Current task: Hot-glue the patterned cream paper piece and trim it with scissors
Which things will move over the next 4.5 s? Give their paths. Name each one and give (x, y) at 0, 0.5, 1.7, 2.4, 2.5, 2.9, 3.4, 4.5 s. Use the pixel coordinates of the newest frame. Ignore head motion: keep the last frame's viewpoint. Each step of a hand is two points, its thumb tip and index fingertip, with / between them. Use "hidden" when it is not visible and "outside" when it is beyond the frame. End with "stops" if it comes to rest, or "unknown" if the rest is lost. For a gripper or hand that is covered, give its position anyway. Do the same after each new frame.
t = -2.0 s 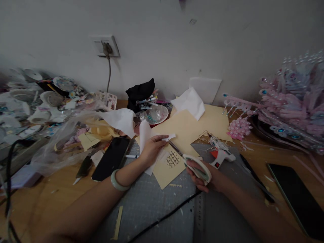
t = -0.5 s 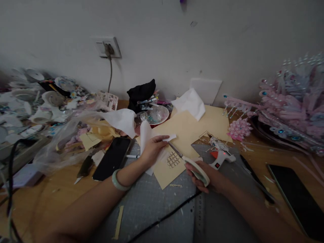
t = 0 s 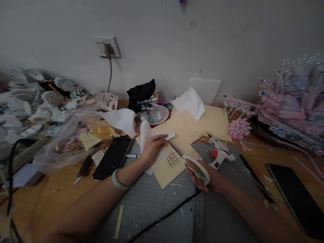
right hand: (187, 161)/(191, 175) (185, 164)/(192, 175) (183, 168)/(192, 176) (186, 162)/(191, 176) (185, 163)/(190, 176) (185, 164)/(191, 175) stops

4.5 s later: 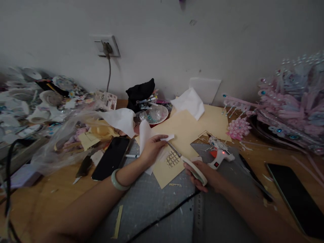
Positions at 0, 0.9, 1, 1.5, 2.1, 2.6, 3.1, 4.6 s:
white-handled scissors: (187, 163) (187, 162) (187, 162) (187, 162) (187, 162) (187, 163) (186, 163) (192, 157)
right hand: (182, 165)/(189, 176) (184, 162)/(189, 176) (184, 163)/(189, 176) (184, 163)/(189, 175) (183, 164)/(190, 175) (183, 166)/(190, 175) (185, 163)/(189, 176) (197, 155)/(187, 172)

